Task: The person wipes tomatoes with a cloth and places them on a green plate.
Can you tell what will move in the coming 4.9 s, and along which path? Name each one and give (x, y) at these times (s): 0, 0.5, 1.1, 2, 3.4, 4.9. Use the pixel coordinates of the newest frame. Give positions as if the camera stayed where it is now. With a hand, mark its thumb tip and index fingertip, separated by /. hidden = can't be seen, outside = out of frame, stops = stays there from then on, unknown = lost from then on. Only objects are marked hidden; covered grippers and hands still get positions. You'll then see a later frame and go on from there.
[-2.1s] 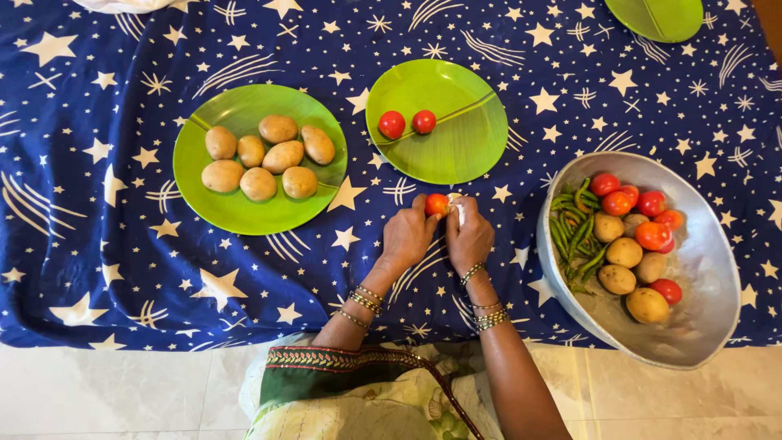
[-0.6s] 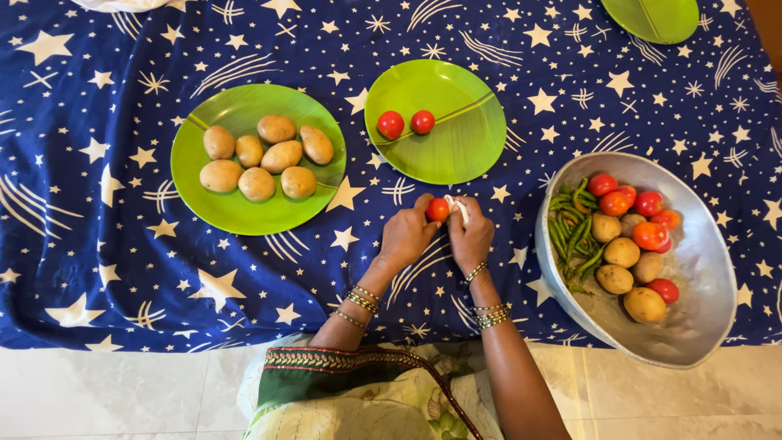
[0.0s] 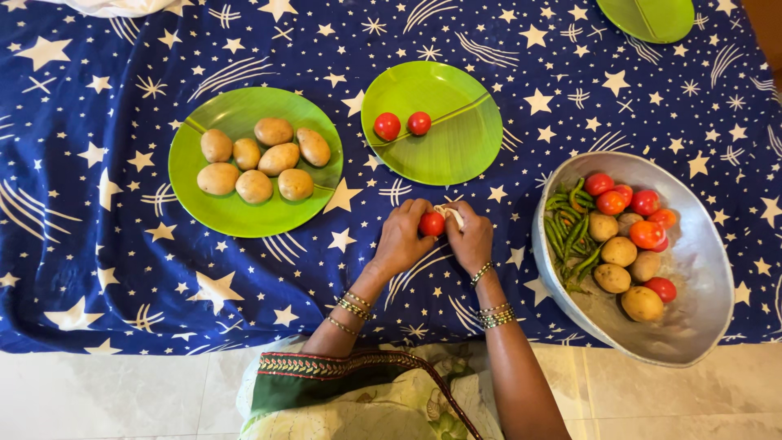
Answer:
left hand: (430, 237)/(428, 210) (440, 233)/(434, 212) (431, 231)/(431, 211) (436, 244)/(444, 205) (436, 242)/(428, 198) (430, 238)/(430, 188)

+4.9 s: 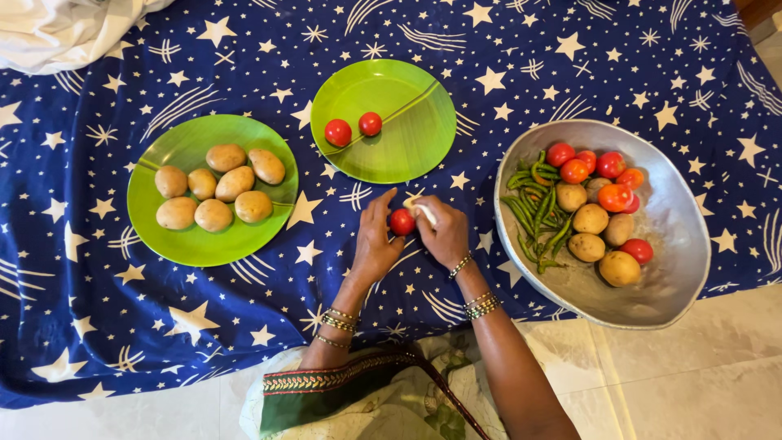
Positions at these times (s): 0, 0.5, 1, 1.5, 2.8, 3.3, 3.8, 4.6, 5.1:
small red tomato: (402, 221) (401, 219) (403, 217) (399, 218) (380, 208) (374, 212) (386, 207) stops
small white cloth: (422, 210) (420, 211) (427, 204) (415, 211) (393, 208) (398, 216) (408, 207) (402, 209) (411, 208)
left hand: (403, 238)/(393, 190) (403, 233)/(393, 186) (399, 231)/(391, 186) (406, 235)/(394, 192) (382, 216)/(378, 192) (380, 227)/(373, 197) (389, 218)/(379, 194) (382, 208)/(383, 193) (378, 203)/(390, 196)
right hand: (417, 209)/(417, 202) (414, 210)/(414, 205) (425, 204)/(423, 197) (413, 212)/(411, 206) (392, 213)/(392, 204) (392, 216)/(394, 213) (405, 209)/(406, 202) (398, 214)/(399, 206) (407, 207)/(407, 200)

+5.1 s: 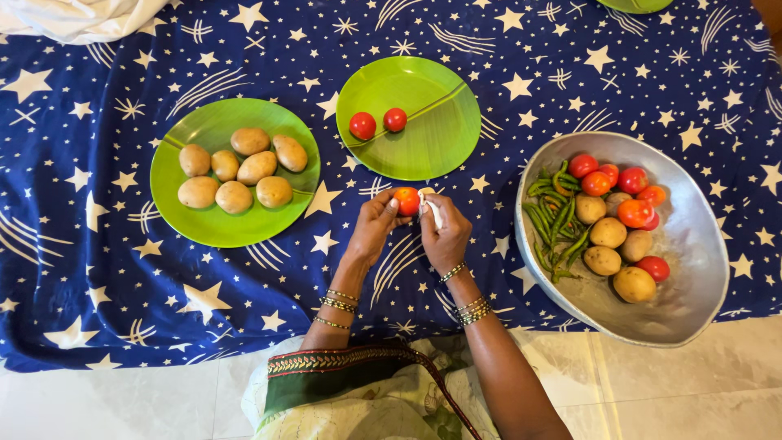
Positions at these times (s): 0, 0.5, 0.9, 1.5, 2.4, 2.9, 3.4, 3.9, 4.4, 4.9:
left hand: (396, 198)/(408, 192) (403, 204)/(412, 190) (413, 216)/(408, 198) (415, 215)/(411, 191) (419, 219)/(408, 192) (416, 230)/(410, 196) (408, 221)/(407, 194) (414, 226)/(409, 194) (409, 225)/(417, 195) (413, 217)/(403, 192)
right hand: (426, 203)/(427, 196) (430, 202)/(428, 195) (429, 202)/(426, 199) (424, 205)/(422, 200) (426, 203)/(427, 198) (421, 208)/(421, 200) (413, 213)/(414, 205) (425, 206)/(426, 198) (417, 212)/(418, 206) (422, 207)/(424, 201)

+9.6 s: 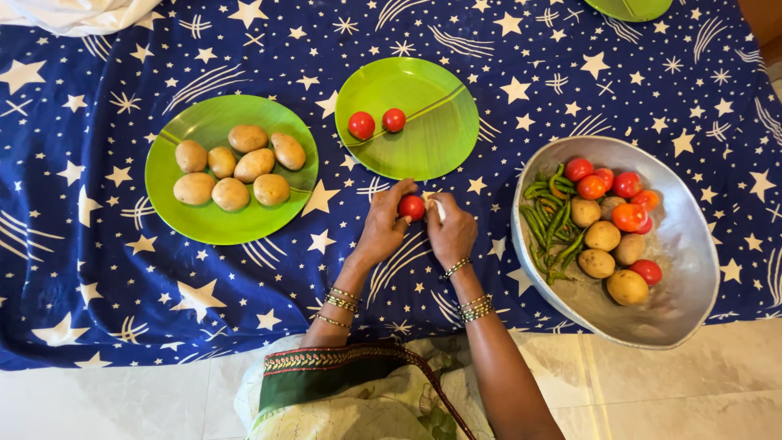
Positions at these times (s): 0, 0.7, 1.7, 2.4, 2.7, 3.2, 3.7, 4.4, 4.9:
small red tomato: (412, 207) (412, 210) (426, 121) stops
small white cloth: (435, 204) (436, 203) (455, 201) (445, 196) (443, 196) (437, 198) (435, 206) (422, 208) (417, 210)
large orange-red tomato: (629, 218) (629, 218) (629, 218) (629, 218) (638, 220) (641, 216) (360, 304) (396, 208) (399, 215)
medium orange-red tomato: (591, 187) (591, 187) (591, 187) (591, 187) (591, 187) (585, 190) (548, 219) stops
left hand: (411, 221)/(409, 179) (417, 225)/(403, 186) (430, 128)/(426, 101) (610, 204)/(628, 196) (627, 221)/(662, 203) (633, 228)/(666, 212) (355, 311)/(352, 279) (406, 221)/(390, 190) (410, 223)/(397, 204)
right hand: (432, 201)/(433, 196) (434, 198)/(433, 193) (460, 196)/(459, 192) (448, 194)/(448, 189) (445, 192)/(446, 187) (437, 194)/(437, 189) (434, 201)/(436, 195) (423, 201)/(420, 195) (413, 211)/(414, 206)

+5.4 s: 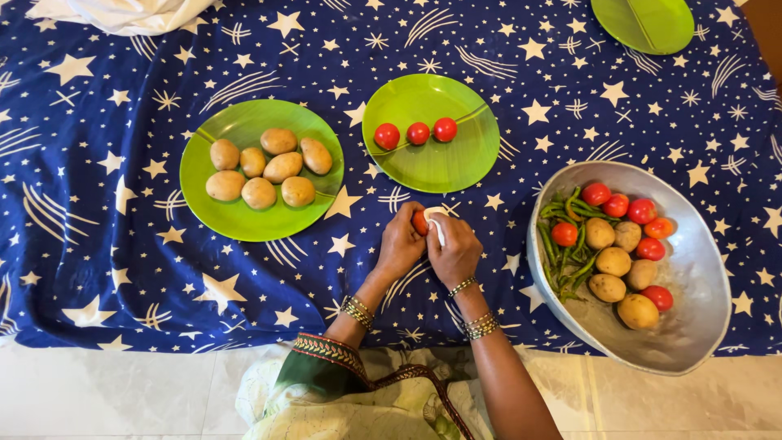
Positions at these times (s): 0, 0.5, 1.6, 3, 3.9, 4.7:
right hand: (433, 223)/(433, 218) (446, 214)/(445, 208) (437, 220)/(438, 215) (439, 218)/(440, 214) (443, 213)/(445, 210) (443, 214)/(443, 209)

